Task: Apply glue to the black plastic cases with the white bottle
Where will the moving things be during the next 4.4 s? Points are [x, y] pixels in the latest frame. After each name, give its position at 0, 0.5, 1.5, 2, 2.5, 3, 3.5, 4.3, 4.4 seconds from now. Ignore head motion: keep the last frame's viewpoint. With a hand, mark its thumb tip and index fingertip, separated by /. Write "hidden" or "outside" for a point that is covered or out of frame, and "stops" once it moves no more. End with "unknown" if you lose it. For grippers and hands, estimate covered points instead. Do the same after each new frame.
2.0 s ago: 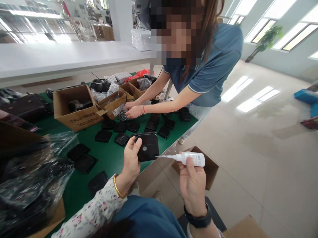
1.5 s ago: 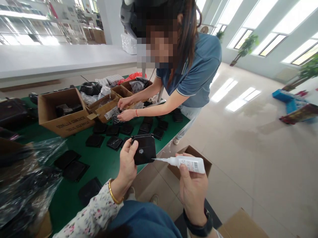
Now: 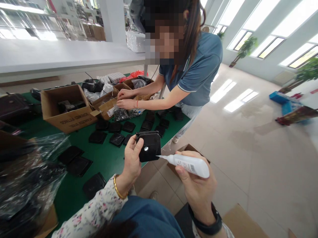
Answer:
white glue bottle: [190, 165] [186, 167] [149, 185] [148, 180] [162, 150] [162, 124] [152, 120] [143, 125] [144, 124]
black square plastic case: [149, 146] [150, 146] [142, 142] [140, 142] [133, 142] [112, 154] [115, 148] hidden hidden
black square plastic case: [94, 186] [94, 186] [94, 186] [94, 186] [94, 186] [94, 186] [94, 186] [120, 143] [121, 140]
left hand: [143, 138]/[142, 136] [144, 139]/[143, 135] [133, 136]/[136, 136] [132, 134]/[136, 135] [125, 135]/[129, 136] [106, 151]/[108, 155] [105, 159]/[94, 158] [126, 144]/[110, 132] [127, 142]/[112, 129]
right hand: [176, 164]/[181, 156] [173, 167]/[177, 159] [151, 181]/[144, 175] [149, 177]/[144, 171] [155, 152]/[160, 145] [161, 122]/[162, 122] [151, 117]/[152, 118] [143, 121]/[143, 123] [144, 120]/[143, 122]

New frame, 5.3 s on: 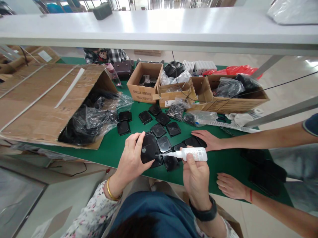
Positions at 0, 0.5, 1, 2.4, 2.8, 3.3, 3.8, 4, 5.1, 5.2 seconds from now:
white glue bottle: [192, 154] [186, 162] [175, 166] [147, 214] [175, 207] [177, 166] [193, 153] [196, 155] [163, 145] [163, 145]
black square plastic case: [149, 148] [145, 150] [140, 152] [139, 153] [140, 155] [139, 152] [137, 150] stops
black square plastic case: [123, 128] [123, 128] [123, 128] [123, 128] [123, 128] [123, 128] [123, 128] [123, 128] [128, 146] [127, 146]
left hand: [151, 156]/[146, 133] [149, 158]/[142, 135] [144, 160]/[133, 138] [144, 163]/[129, 140] [146, 168]/[133, 142] [141, 162]/[130, 140] [136, 146]/[129, 134] [124, 134]/[119, 122] [130, 153]/[118, 133] [130, 152]/[118, 133]
right hand: [189, 152]/[190, 147] [173, 163]/[178, 154] [159, 170]/[165, 157] [148, 206]/[139, 204] [161, 197]/[168, 190] [168, 165]/[173, 153] [194, 150]/[194, 147] [198, 151]/[195, 148] [162, 142]/[164, 140] [161, 142]/[164, 139]

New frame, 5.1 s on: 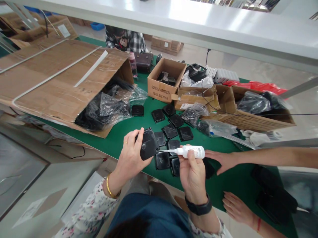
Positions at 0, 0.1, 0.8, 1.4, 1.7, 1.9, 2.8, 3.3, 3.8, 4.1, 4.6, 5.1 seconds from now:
white glue bottle: [190, 152] [192, 152] [194, 153] [189, 158] [171, 178] [158, 187] [185, 179] [219, 161] [217, 158] [198, 147] [199, 144] [205, 153]
black square plastic case: [148, 144] [148, 144] [149, 143] [149, 142] [150, 142] [149, 143] [147, 143] [141, 123] [151, 124] [151, 124] hidden hidden
black square plastic case: [138, 110] [138, 110] [138, 110] [138, 110] [138, 110] [138, 110] [138, 110] [138, 110] [142, 110] [147, 115] [153, 130] [156, 135]
left hand: [151, 152]/[144, 129] [151, 152]/[145, 128] [153, 149]/[145, 126] [153, 149]/[145, 126] [153, 150]/[144, 126] [153, 149]/[143, 126] [152, 154]/[142, 128] [145, 131]/[139, 118] [146, 114]/[140, 104] [147, 122]/[146, 106] [152, 136]/[155, 115] [154, 142]/[158, 119]
right hand: [191, 149]/[191, 146] [191, 149]/[191, 146] [179, 153]/[186, 144] [173, 157]/[178, 149] [165, 171]/[165, 160] [158, 180]/[153, 173] [170, 175]/[182, 167] [212, 155]/[214, 152] [222, 156]/[220, 154] [205, 144]/[201, 144] [198, 141]/[199, 138] [198, 150]/[203, 146]

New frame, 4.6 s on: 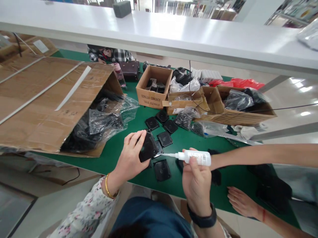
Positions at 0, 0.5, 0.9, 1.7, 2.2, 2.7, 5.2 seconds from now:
white glue bottle: [194, 157] [203, 175] [205, 194] outside hidden hidden [135, 104]
black square plastic case: [148, 147] [150, 154] [150, 158] [152, 161] [153, 161] [158, 165] [138, 124]
left hand: [147, 153]/[147, 131] [150, 160]/[150, 137] [149, 164]/[150, 140] [151, 169]/[151, 147] [155, 171]/[151, 147] [162, 179]/[155, 149] [139, 106]/[137, 107]
right hand: [192, 155]/[193, 150] [193, 167]/[198, 160] [187, 177]/[195, 166] [180, 192]/[185, 182] [170, 221]/[167, 216] [190, 223]/[204, 221] unknown

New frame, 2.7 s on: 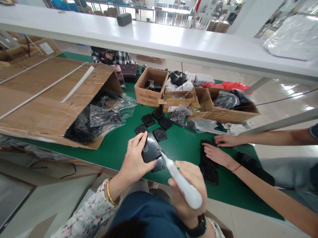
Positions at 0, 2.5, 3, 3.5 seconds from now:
white glue bottle: [185, 185] [133, 100] [138, 103] [144, 106]
black square plastic case: [139, 153] [139, 153] [139, 153] [145, 151]
black square plastic case: [151, 148] [136, 121] [136, 121] hidden
left hand: [153, 159]/[147, 132] [137, 103]/[134, 104] unknown

